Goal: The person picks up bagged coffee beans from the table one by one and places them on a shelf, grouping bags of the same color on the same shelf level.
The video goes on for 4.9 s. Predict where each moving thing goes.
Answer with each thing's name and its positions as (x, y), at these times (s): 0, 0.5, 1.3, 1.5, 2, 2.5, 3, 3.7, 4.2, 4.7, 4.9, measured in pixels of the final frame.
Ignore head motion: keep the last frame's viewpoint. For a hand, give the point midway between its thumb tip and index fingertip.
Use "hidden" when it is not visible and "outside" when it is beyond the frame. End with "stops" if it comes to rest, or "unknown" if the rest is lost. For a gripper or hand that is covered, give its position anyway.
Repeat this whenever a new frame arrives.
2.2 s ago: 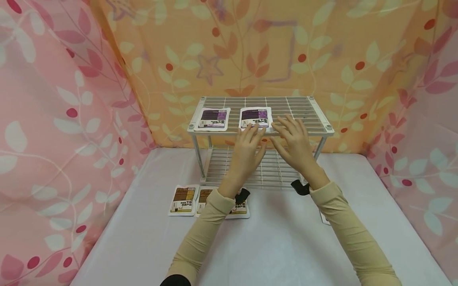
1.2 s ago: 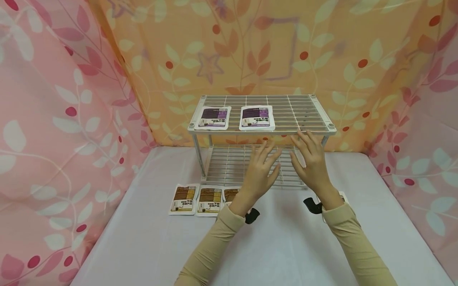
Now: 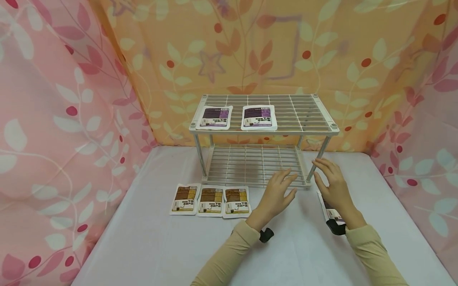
purple and white coffee bag: (335, 207) (335, 207) (335, 207) (335, 207) (335, 207) (336, 207) (336, 208) (334, 201) (333, 195) (334, 190) (333, 187)
left hand: (297, 183) (303, 192) (318, 206) (321, 208) (324, 211) (328, 213) (332, 214) (329, 207) (326, 203) (323, 199) (322, 196)
right hand: (315, 169) (322, 177) (338, 190) (344, 193) (350, 200) (346, 201) (344, 202) (344, 198) (344, 192) (344, 188) (344, 187)

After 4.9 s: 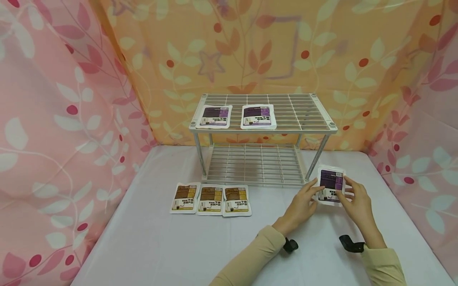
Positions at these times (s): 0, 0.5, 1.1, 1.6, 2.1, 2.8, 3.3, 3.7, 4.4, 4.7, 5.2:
purple and white coffee bag: (331, 185) (330, 178) (329, 173) (328, 168) (325, 163) (319, 152) (316, 142) (315, 137) (310, 128) (308, 125) (307, 121)
left hand: (320, 194) (318, 188) (318, 184) (314, 179) (311, 174) (304, 164) (304, 160) (304, 155) (302, 145) (301, 141) (302, 135)
right hand: (343, 185) (340, 184) (340, 180) (338, 181) (336, 178) (329, 170) (327, 164) (328, 159) (326, 146) (325, 141) (322, 134)

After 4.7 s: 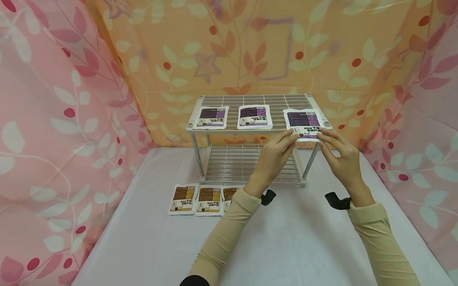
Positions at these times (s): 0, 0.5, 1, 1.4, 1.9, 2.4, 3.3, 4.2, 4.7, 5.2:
purple and white coffee bag: (303, 124) (302, 121) (301, 118) stops
left hand: (297, 140) (297, 134) (296, 129) (293, 126) (293, 126) (293, 128) (295, 133) (279, 152) (268, 162) (261, 170)
right hand: (320, 140) (317, 133) (318, 127) (317, 124) (315, 123) (316, 124) (311, 131) (293, 150) (280, 162) (270, 171)

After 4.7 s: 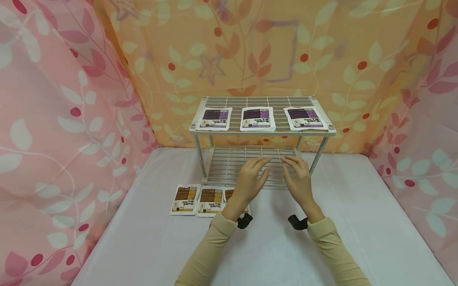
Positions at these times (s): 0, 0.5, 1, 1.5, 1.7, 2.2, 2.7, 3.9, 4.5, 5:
brown and yellow coffee bag: (235, 201) (235, 201) (235, 201) (235, 201) (235, 201) (235, 201) (237, 200) (251, 187) (261, 182) (270, 177)
left hand: (271, 165) (263, 172) (252, 178) (237, 187) (232, 191) (228, 198) (229, 199) (245, 193) (255, 188) (264, 186)
right hand: (283, 164) (272, 174) (263, 180) (254, 190) (252, 193) (249, 199) (245, 205) (260, 192) (270, 186) (279, 183)

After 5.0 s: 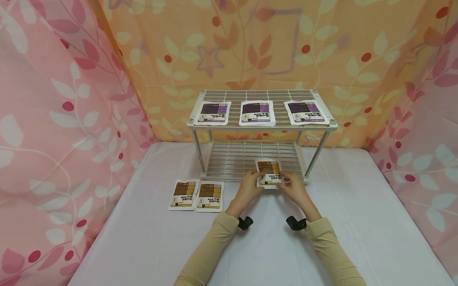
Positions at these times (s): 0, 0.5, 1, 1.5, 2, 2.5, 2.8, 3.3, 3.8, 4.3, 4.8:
brown and yellow coffee bag: (269, 173) (276, 171) (282, 168) (286, 167) stops
left hand: (264, 182) (270, 179) (276, 176) (279, 174) (281, 173) (279, 173) (275, 173) (267, 179) (256, 183) (241, 187) (228, 190)
right hand: (279, 178) (284, 176) (289, 171) (292, 168) (291, 168) (286, 168) (278, 168) (268, 172) (260, 177) (250, 184) (240, 191)

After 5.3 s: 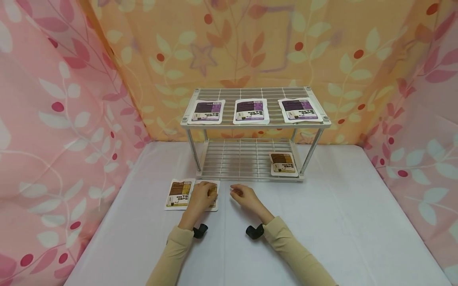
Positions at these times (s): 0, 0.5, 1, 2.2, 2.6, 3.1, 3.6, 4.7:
brown and yellow coffee bag: (205, 195) (205, 195) (206, 196) (214, 195) (216, 194) (219, 194) (221, 191) (234, 182)
left hand: (215, 191) (212, 194) (211, 195) (215, 195) (214, 195) (216, 196) (217, 194) (230, 190)
right hand: (230, 191) (222, 194) (216, 195) (224, 197) (225, 198) (229, 198) (231, 197) (242, 191)

